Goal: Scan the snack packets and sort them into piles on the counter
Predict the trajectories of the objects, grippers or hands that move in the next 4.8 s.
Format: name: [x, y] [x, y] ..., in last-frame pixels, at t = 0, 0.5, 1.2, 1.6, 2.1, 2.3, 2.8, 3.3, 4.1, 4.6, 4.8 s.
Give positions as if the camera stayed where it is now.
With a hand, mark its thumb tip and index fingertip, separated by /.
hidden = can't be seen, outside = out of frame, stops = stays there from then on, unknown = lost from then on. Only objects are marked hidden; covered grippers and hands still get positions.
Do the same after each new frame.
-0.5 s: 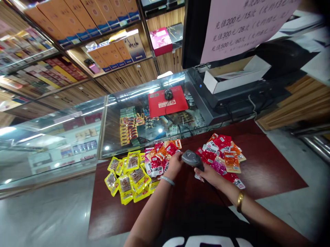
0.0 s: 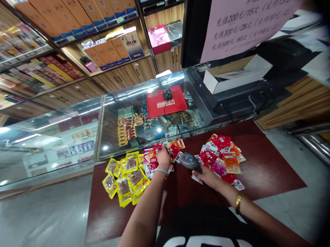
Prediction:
gray barcode scanner: [190, 162] [189, 162] [193, 162] [195, 163] [200, 165] [200, 169] [199, 171] [200, 174] [184, 187] [188, 182] [189, 183]
red snack packet: [173, 152] [175, 155] [190, 147] stops
orange snack packet: [178, 145] [178, 145] [179, 144] [179, 153] [186, 148] [198, 150] stops
orange snack packet: hidden hidden [178, 161] [178, 161] [178, 161] [179, 160] [180, 164] [191, 160] [205, 169] stops
red snack packet: hidden hidden hidden hidden hidden hidden hidden hidden [159, 172] [177, 172] [181, 176]
left hand: [171, 153]/[167, 150] [173, 155]/[175, 151] [174, 147]/[172, 142] [177, 148]/[176, 148] [183, 147]/[183, 146] [180, 157]/[180, 153] [176, 159]/[175, 159] [187, 158]/[187, 158] [160, 173]/[156, 169] [178, 174]/[176, 169] [181, 172]/[179, 167]
right hand: [191, 171]/[194, 171] [190, 172]/[192, 171] [195, 172]/[195, 171] [196, 173]/[196, 171] [201, 177]/[200, 175] [200, 180]/[200, 176] [200, 182]/[199, 176] [201, 186]/[200, 179] [185, 202]/[184, 190] [189, 196]/[189, 187] [190, 198]/[190, 186]

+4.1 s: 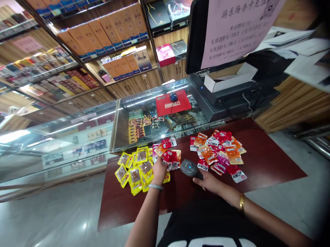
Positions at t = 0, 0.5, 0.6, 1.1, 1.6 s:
red snack packet: [168, 156] [184, 156] [188, 159] [197, 153] [197, 153]
left hand: [168, 163]/[164, 160] [184, 163]/[182, 159] [187, 161]/[185, 157] [177, 164]/[171, 160] unknown
right hand: [192, 179]/[190, 173] [195, 174]/[195, 171] stops

